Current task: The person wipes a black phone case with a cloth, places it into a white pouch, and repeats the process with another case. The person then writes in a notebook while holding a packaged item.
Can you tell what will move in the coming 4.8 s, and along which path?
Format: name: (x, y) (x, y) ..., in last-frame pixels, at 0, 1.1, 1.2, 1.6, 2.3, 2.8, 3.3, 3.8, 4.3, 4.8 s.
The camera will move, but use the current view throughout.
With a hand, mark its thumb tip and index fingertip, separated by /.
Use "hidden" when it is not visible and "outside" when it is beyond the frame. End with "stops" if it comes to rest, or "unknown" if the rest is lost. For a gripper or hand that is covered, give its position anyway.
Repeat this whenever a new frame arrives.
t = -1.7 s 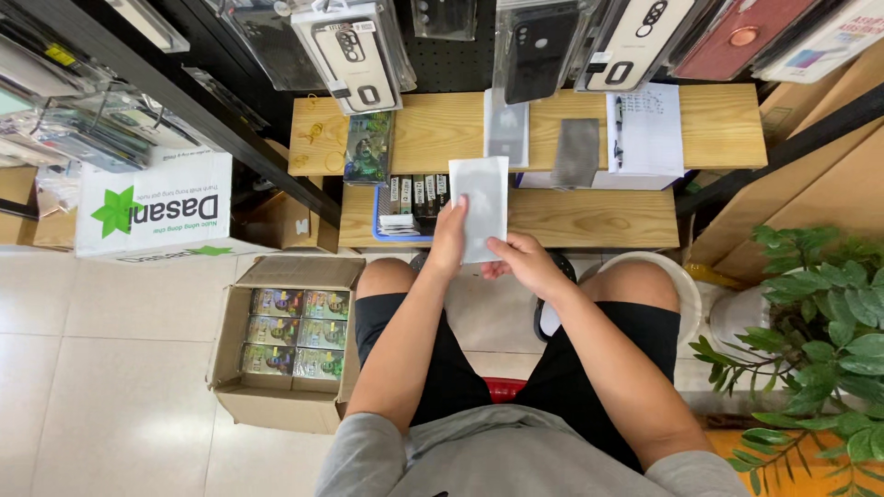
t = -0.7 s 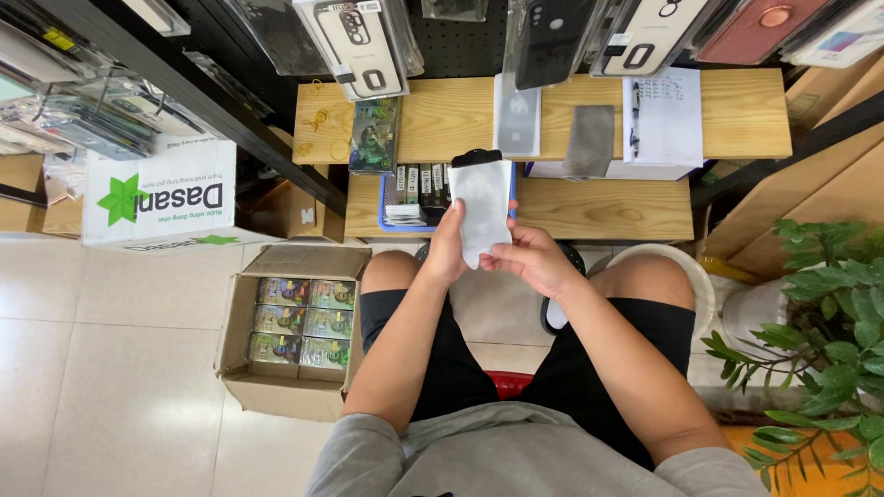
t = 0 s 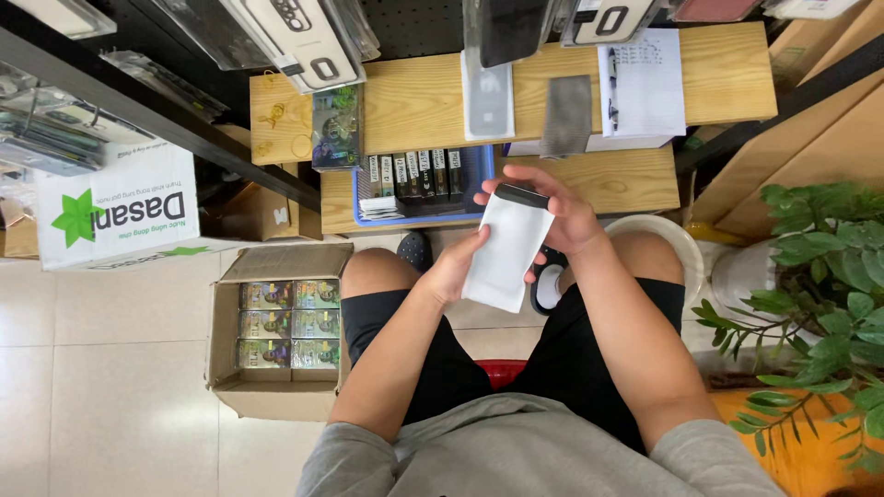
white paper sleeve: (506, 251) (511, 269) (506, 272) (496, 280) (489, 239) (472, 229) (435, 208) (414, 191) (464, 215) (437, 204)
black printed screen protector: (521, 197) (567, 174) (550, 187) (505, 218) (488, 230) (471, 220) (443, 203) (420, 194) (463, 217) (437, 202)
left hand: (498, 227)/(521, 224) (503, 248)/(547, 247) (506, 231)/(547, 245) (480, 212)/(531, 230) (463, 200)/(516, 218) (446, 193)/(494, 201) (410, 186)/(459, 183) (382, 180)/(438, 169) (438, 194)/(476, 198) (400, 174)/(460, 180)
right hand: (556, 205)/(507, 168) (628, 127)/(597, 111) (608, 135)/(574, 116) (545, 158)/(513, 150) (533, 164)/(509, 151) (490, 207)/(481, 161) (450, 251)/(429, 212) (434, 289)/(407, 259) (478, 232)/(456, 188) (447, 293)/(417, 252)

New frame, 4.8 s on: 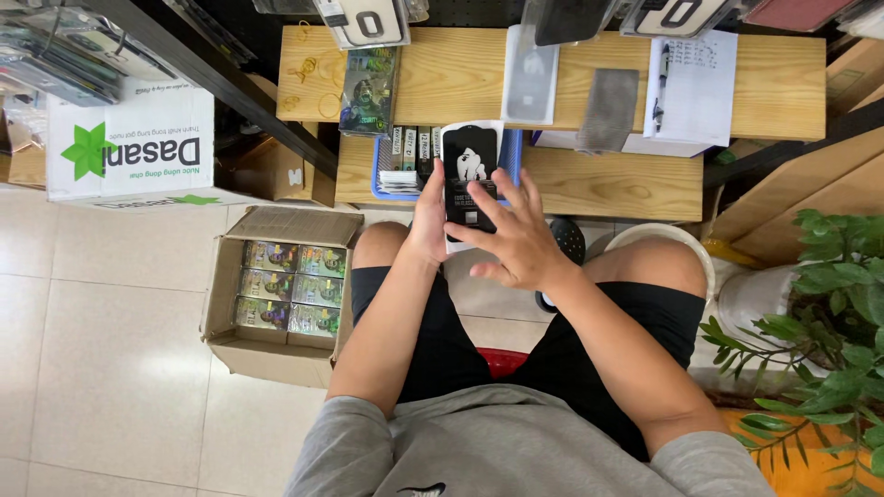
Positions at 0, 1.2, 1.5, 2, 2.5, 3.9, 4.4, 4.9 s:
white paper sleeve: (470, 185) (492, 208) (494, 204) (486, 195) (460, 182) (428, 175) stops
black printed screen protector: (470, 182) (498, 207) (494, 203) (486, 198) (460, 182) (427, 172) stops
left hand: (436, 148)/(496, 162) (482, 171)/(515, 192) (473, 168)/(514, 194) (461, 159)/(503, 174) (432, 153)/(479, 150) (385, 153)/(429, 137) (385, 157)/(436, 142) (392, 154)/(420, 141)
right hand: (469, 277)/(443, 231) (525, 200)/(517, 144) (529, 196)/(529, 136) (531, 203)/(516, 150) (504, 223)/(486, 178) (486, 241)/(468, 197) (477, 242)/(473, 195) (470, 247)/(472, 195)

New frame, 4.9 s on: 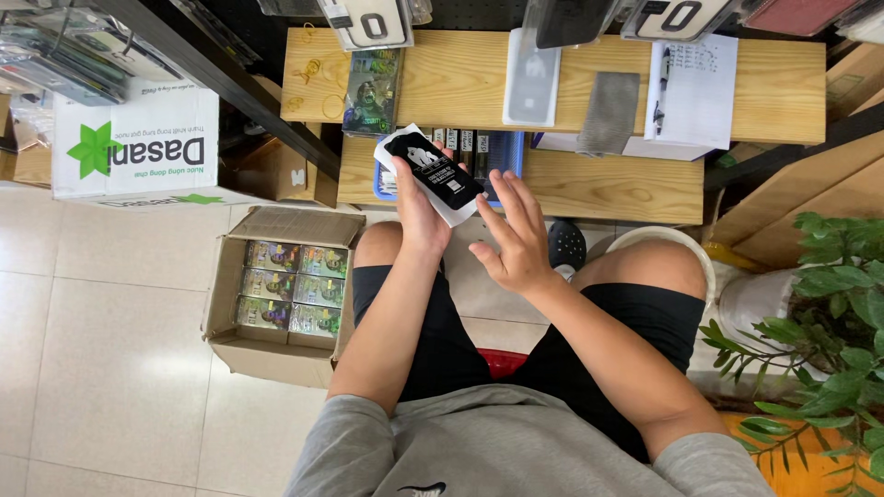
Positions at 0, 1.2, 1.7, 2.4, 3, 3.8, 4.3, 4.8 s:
white paper sleeve: (428, 181) (432, 182) (429, 174) (466, 178) (496, 190) (494, 186) (504, 188) (510, 189)
black printed screen protector: (434, 171) (437, 172) (447, 174) (485, 182) (512, 199) (509, 197) (515, 192) (519, 196)
left hand: (395, 155)/(423, 142) (395, 154)/(427, 139) (421, 153)/(430, 146) (484, 184)/(479, 159) (531, 241)/(510, 159) (509, 201)/(501, 154) (541, 235)/(519, 157) (540, 244)/(524, 159)
right hand: (472, 248)/(474, 196) (489, 225)/(484, 193) (477, 261)/(459, 224) (500, 235)/(479, 201) (535, 197)/(532, 148) (497, 218)/(528, 145) (508, 208)/(542, 139) (548, 172)/(556, 134)

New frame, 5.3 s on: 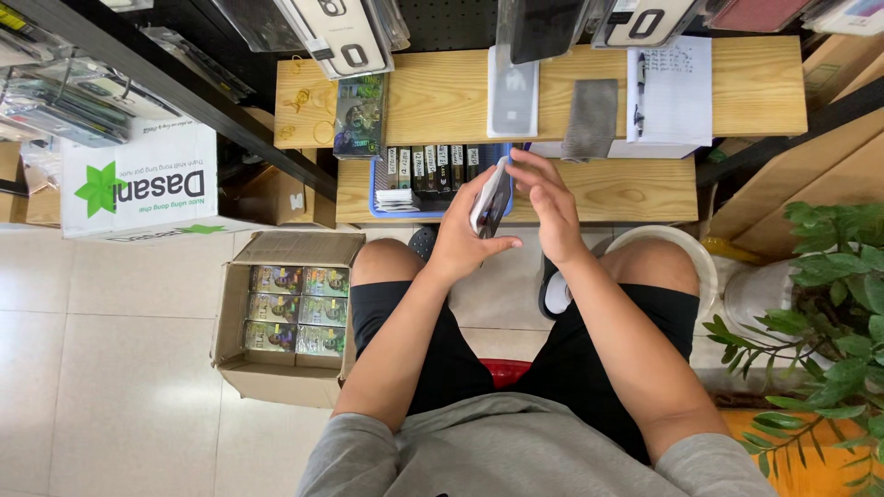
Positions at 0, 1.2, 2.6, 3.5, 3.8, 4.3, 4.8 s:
black printed screen protector: (496, 202) (543, 206) (533, 201) stops
left hand: (526, 244)/(494, 165) (487, 207)/(476, 176) (500, 204)/(491, 184) stops
right hand: (534, 186)/(506, 167) (593, 166)/(516, 173) (581, 161)/(501, 172) (578, 163)/(502, 172) (579, 162)/(506, 171) (578, 161)/(507, 173) (576, 155)/(523, 187)

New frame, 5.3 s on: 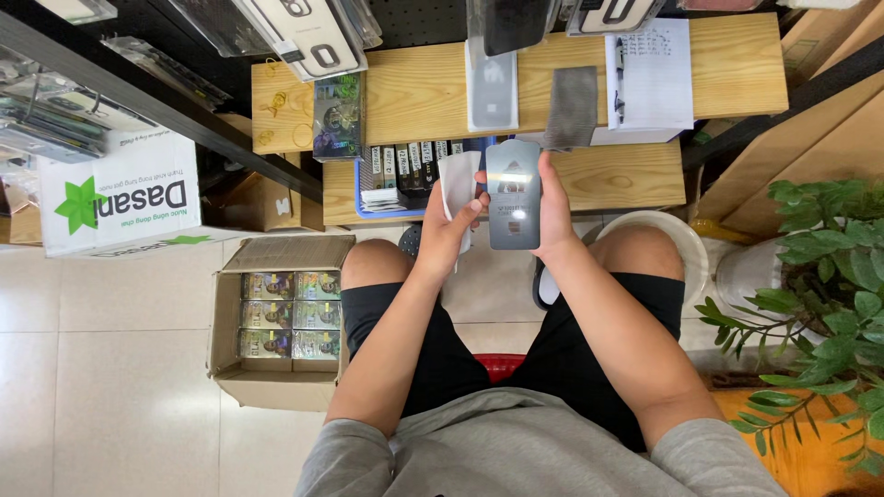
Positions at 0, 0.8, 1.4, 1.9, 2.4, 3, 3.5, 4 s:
white paper sleeve: (459, 193) (453, 204) (446, 208) (438, 203) (435, 183) (386, 175) (416, 188) (432, 187)
black printed screen protector: (514, 195) (464, 202) (451, 211) (446, 205) (454, 206) (413, 184) (440, 196) (456, 205)
grey cleaning cloth: (572, 106) (572, 106) (575, 108) (560, 136) (517, 152) (425, 227) (474, 212) (476, 190)
left hand: (479, 202)/(468, 181) (436, 177)/(488, 188) (416, 188)/(477, 187) (412, 183)/(472, 180) (429, 189)/(472, 189) (378, 171)/(421, 162) (416, 181)/(447, 171) (438, 188)/(452, 177)
right hand: (548, 151)/(487, 163) (527, 153)/(519, 132) (584, 110)/(586, 134) (553, 156)/(574, 116) (521, 163)/(519, 145) (436, 242)/(419, 236) (460, 199)/(477, 193) (472, 177)/(494, 183)

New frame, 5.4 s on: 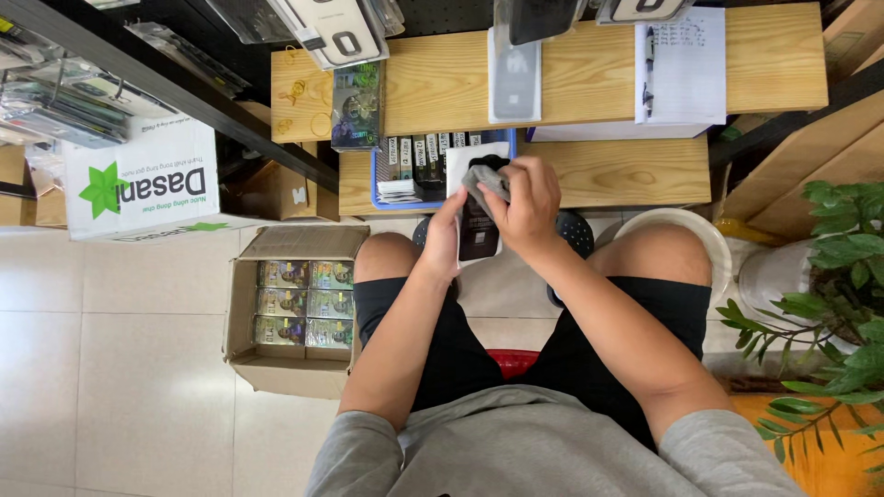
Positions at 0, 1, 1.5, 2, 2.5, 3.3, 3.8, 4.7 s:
white paper sleeve: (463, 186) (468, 186) (427, 169) (400, 164) (441, 181) (426, 172) (443, 173) (470, 178)
black printed screen protector: (479, 211) (487, 211) (458, 181) (434, 179) (467, 192) (455, 182) (473, 190) (487, 209)
grey cleaning cloth: (485, 186) (498, 166) (469, 191) (455, 234) (499, 204) (483, 207) (504, 185) (494, 186)
left hand: (464, 188)/(488, 184) (480, 181)/(493, 176) (433, 179)/(466, 173) (400, 163)/(446, 150) (445, 167)/(478, 161) (426, 163)/(458, 155) (453, 168)/(464, 162) (474, 182)/(495, 186)
right hand: (479, 183)/(502, 174) (494, 176)/(497, 166) (457, 224)/(444, 217) (451, 257)/(437, 252) (493, 180)/(512, 177) (480, 193)/(500, 185) (499, 167)/(518, 161) (484, 177)/(505, 171)

